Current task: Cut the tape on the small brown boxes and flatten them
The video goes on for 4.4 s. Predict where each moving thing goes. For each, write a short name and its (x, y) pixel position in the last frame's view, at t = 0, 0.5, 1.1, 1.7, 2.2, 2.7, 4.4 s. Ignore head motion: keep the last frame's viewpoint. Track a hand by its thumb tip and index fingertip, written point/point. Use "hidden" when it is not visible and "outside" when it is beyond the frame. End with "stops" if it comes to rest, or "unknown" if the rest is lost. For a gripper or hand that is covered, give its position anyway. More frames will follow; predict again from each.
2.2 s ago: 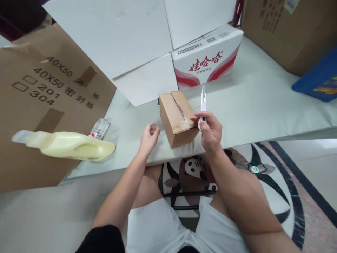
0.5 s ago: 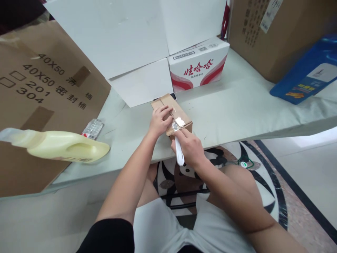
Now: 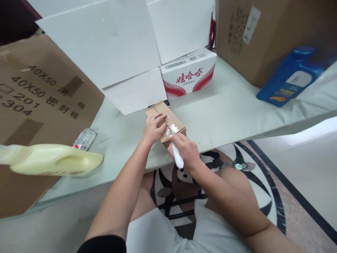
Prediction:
white utility knife: (176, 152) (184, 154) (177, 148) (187, 152) (192, 132) stops
small brown cardboard box: (166, 124) (167, 125) (167, 124) (167, 125) (167, 126) (162, 127) (158, 153)
left hand: (164, 123)/(166, 115) (164, 122)/(167, 116) (164, 123)/(163, 110) (164, 123)/(158, 107) (172, 130)/(171, 127) (157, 139)/(145, 133) (122, 145)/(127, 145)
right hand: (172, 143)/(169, 143) (177, 145)/(173, 143) (172, 142)/(169, 141) (182, 143)/(179, 142) (197, 133)/(192, 123) (185, 135)/(179, 138) (190, 136)/(193, 122)

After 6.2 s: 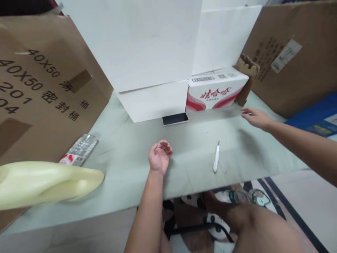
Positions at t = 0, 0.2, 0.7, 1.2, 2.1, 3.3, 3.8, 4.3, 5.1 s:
white utility knife: (216, 157) (216, 157) (167, 143) (76, 115) (225, 203) (215, 175) (248, 180) (261, 166) (251, 162)
small brown cardboard box: hidden (93, 108) (93, 108) (93, 108) (161, 172) (168, 151) (201, 155) (197, 156) (195, 156)
left hand: (157, 143)/(164, 143) (154, 148)/(159, 149) (133, 155)/(139, 157) (110, 157)/(115, 158) (110, 158)/(125, 147) (133, 151)/(137, 145) (180, 162)/(181, 166) (193, 165)/(198, 156) (188, 164)/(196, 156)
right hand: (241, 113)/(238, 111) (228, 140)/(226, 140) (169, 156)/(166, 146) (83, 125)/(80, 127) (205, 192)/(201, 200) (206, 173)/(196, 162) (235, 179)/(215, 163) (233, 160)/(230, 150) (247, 162)/(233, 146)

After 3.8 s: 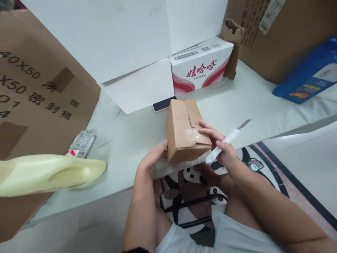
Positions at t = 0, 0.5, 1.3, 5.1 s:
white utility knife: (226, 142) (240, 129) (230, 127) (198, 129)
small brown cardboard box: (186, 130) (182, 131) (181, 132) (164, 136)
left hand: (170, 141)/(174, 146) (178, 139)/(184, 132) (175, 139)/(182, 132) (127, 135)/(133, 133)
right hand: (214, 143)/(198, 134) (216, 129)/(214, 121) (227, 127)/(215, 116) (212, 127)/(216, 114)

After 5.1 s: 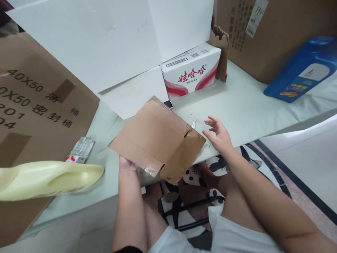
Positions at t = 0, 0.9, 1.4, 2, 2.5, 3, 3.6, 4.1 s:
small brown cardboard box: (157, 141) (280, 16) (225, 53) (226, 59) stops
left hand: (121, 141)/(128, 138) (127, 136)/(137, 133) (135, 130)/(144, 128) (131, 134)/(139, 132) (148, 146)/(157, 138) unknown
right hand: (201, 130)/(205, 117) (272, 68)/(277, 75) (229, 60)/(233, 56) (214, 92)/(213, 81) (152, 179)/(146, 159) (161, 158)/(155, 147) (155, 171)/(151, 153) (158, 166)/(152, 155)

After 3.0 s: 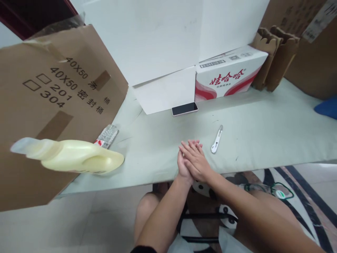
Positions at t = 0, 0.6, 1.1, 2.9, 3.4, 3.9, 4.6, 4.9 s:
small brown cardboard box: hidden hidden hidden (124, 92) (130, 103) (176, 120) (185, 128) (186, 131)
right hand: (183, 159)/(178, 146) (175, 171)/(172, 151) (180, 166)/(174, 154) (178, 157)/(173, 152) (179, 158)/(174, 152) (193, 152)/(197, 134) (205, 137)/(202, 121) (207, 130)/(199, 122)

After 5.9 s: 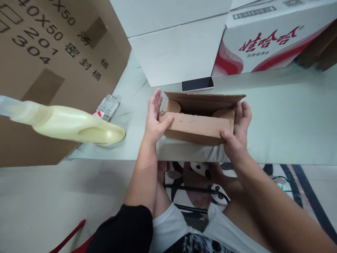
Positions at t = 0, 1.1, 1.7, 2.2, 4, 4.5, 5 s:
white utility knife: (243, 117) (243, 117) (243, 117) (241, 110) (272, 155) (261, 110) (261, 110)
small brown cardboard box: (200, 119) (210, 103) (206, 107) (208, 108) (214, 108) (206, 106) (200, 106)
left hand: (176, 117)/(164, 93) (184, 113)/(190, 122) (196, 121)/(203, 114) (199, 125)/(205, 112) (220, 138)/(211, 121) unknown
right hand: (221, 131)/(242, 101) (235, 125)/(226, 108) (227, 118)/(222, 111) (237, 121)/(238, 108) (256, 172)/(255, 166) (226, 132)/(222, 126) (210, 136)/(218, 118)

